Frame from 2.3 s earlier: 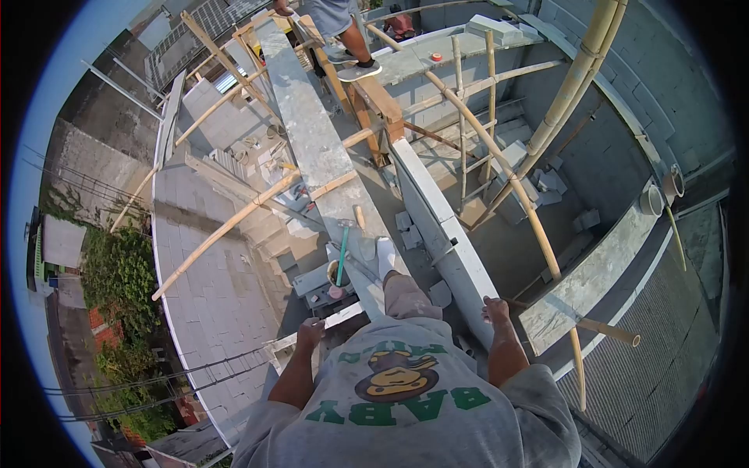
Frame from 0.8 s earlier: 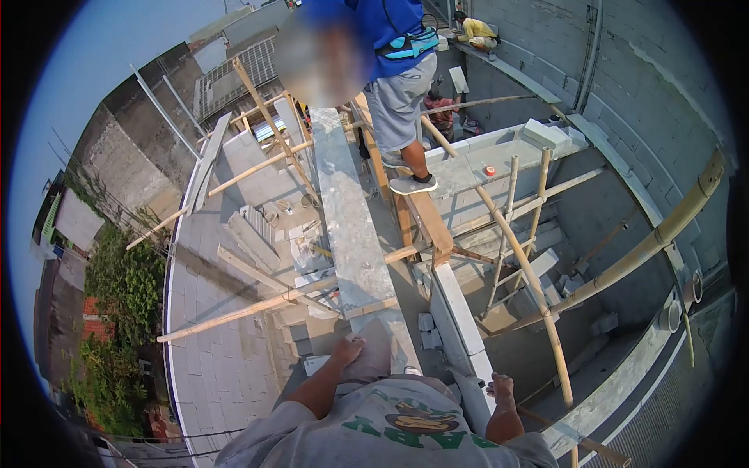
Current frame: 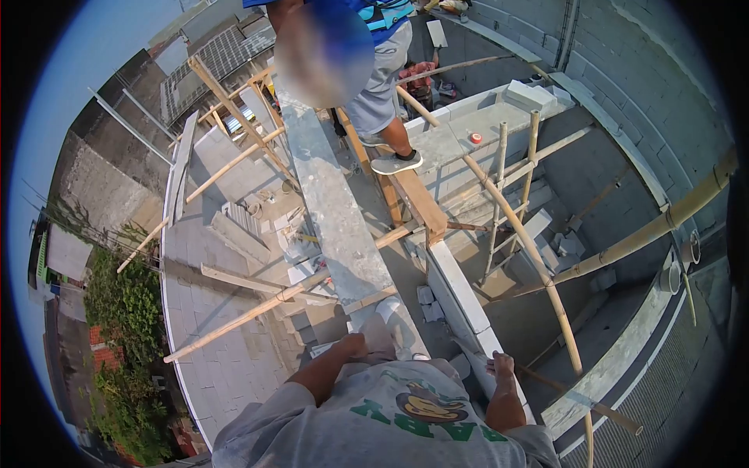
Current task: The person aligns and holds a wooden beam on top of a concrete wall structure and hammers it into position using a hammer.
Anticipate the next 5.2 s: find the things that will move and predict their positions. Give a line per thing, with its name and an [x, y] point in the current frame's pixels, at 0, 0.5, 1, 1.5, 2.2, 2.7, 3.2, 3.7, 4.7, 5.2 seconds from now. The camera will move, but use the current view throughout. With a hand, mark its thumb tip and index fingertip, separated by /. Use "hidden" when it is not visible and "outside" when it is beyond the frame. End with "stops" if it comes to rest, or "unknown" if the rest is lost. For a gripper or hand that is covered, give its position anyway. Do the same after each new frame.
long grey metal straightedge bar: [461, 328] [461, 328] [461, 328] [426, 269] [430, 266] [431, 270] [433, 274] [433, 274] [428, 275] [436, 287]
left hand: [367, 351]/[364, 346] [373, 324]/[371, 327] [404, 277]/[402, 272] [395, 285]/[393, 277] [398, 292]/[396, 284] [400, 295]/[398, 287] [398, 298]/[397, 289] [399, 297]/[397, 287] [402, 298]/[401, 289] [406, 301]/[405, 291]
right hand: [495, 351]/[491, 356] [453, 289]/[450, 287] [431, 252]/[433, 248] [426, 241]/[429, 236] [426, 240]/[428, 239] [424, 241]/[425, 240] [425, 241]/[424, 241] [424, 244]/[428, 238] [418, 250]/[420, 246] [418, 254]/[420, 250]

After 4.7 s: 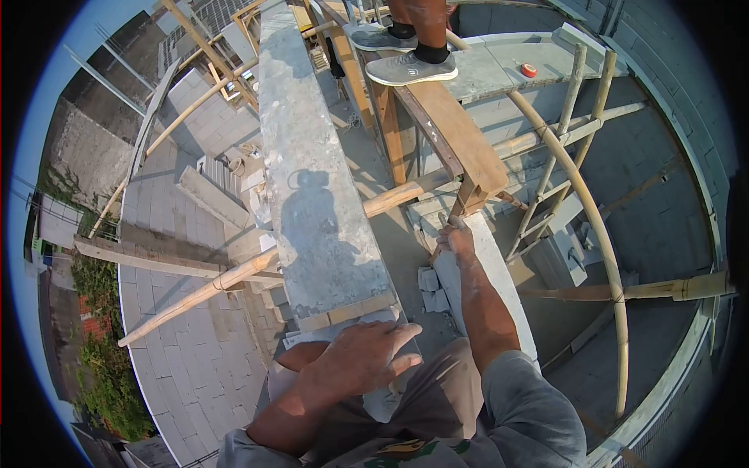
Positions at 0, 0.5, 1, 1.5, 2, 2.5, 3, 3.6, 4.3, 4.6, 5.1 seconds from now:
long grey metal straightedge bar: [459, 275] [467, 300] [469, 300] [470, 281] [485, 293] [506, 327] [516, 351] [513, 345] stops
left hand: [417, 361]/[413, 329] [428, 371]/[425, 338] [415, 376]/[414, 341] [410, 371]/[412, 336] [430, 375]/[434, 340] [470, 326]/[470, 296] [515, 203]/[514, 182] [500, 191]/[506, 172] stops
right hand: [445, 225]/[447, 218] [444, 233]/[447, 226] [455, 213]/[459, 209] [468, 211]/[472, 207] [455, 241]/[450, 236] [496, 280]/[493, 272] [510, 326]/[510, 316] [517, 323]/[520, 313] [526, 326]/[530, 317] [523, 325]/[526, 315] unknown

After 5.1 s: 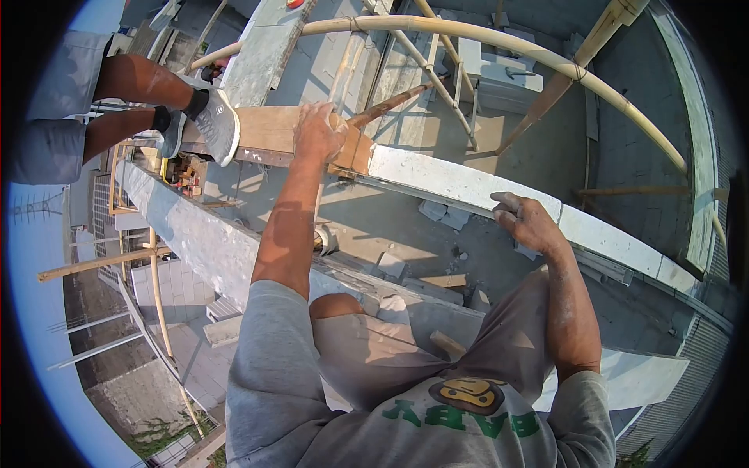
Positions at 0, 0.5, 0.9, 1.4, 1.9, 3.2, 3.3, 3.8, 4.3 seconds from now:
long grey metal straightedge bar: [515, 227] [515, 227] [532, 231] [552, 236] [583, 257] [547, 239] [547, 237] [532, 233] [532, 232]
left hand: [342, 127]/[331, 105] [342, 128]/[334, 107] [341, 128]/[332, 107] [333, 124]/[327, 104] [325, 123]/[318, 103] [335, 127]/[329, 105] [340, 127]/[331, 105] stops

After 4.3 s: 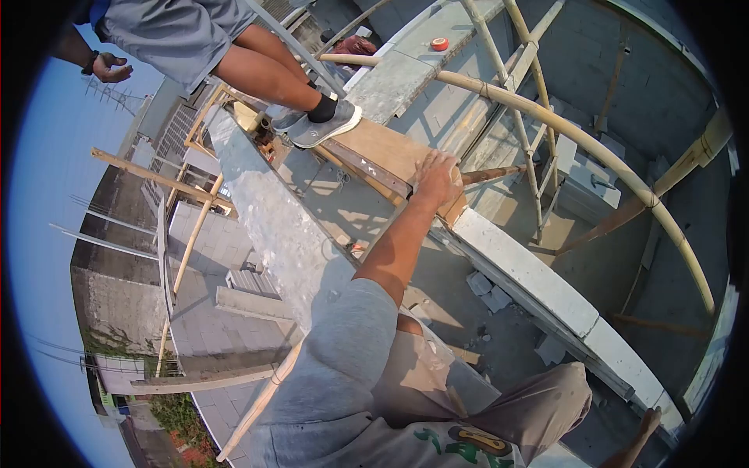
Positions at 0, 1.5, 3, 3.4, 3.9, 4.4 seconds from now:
right hand: [651, 411]/[659, 407] [561, 310]/[566, 289] [549, 317]/[554, 300] stops

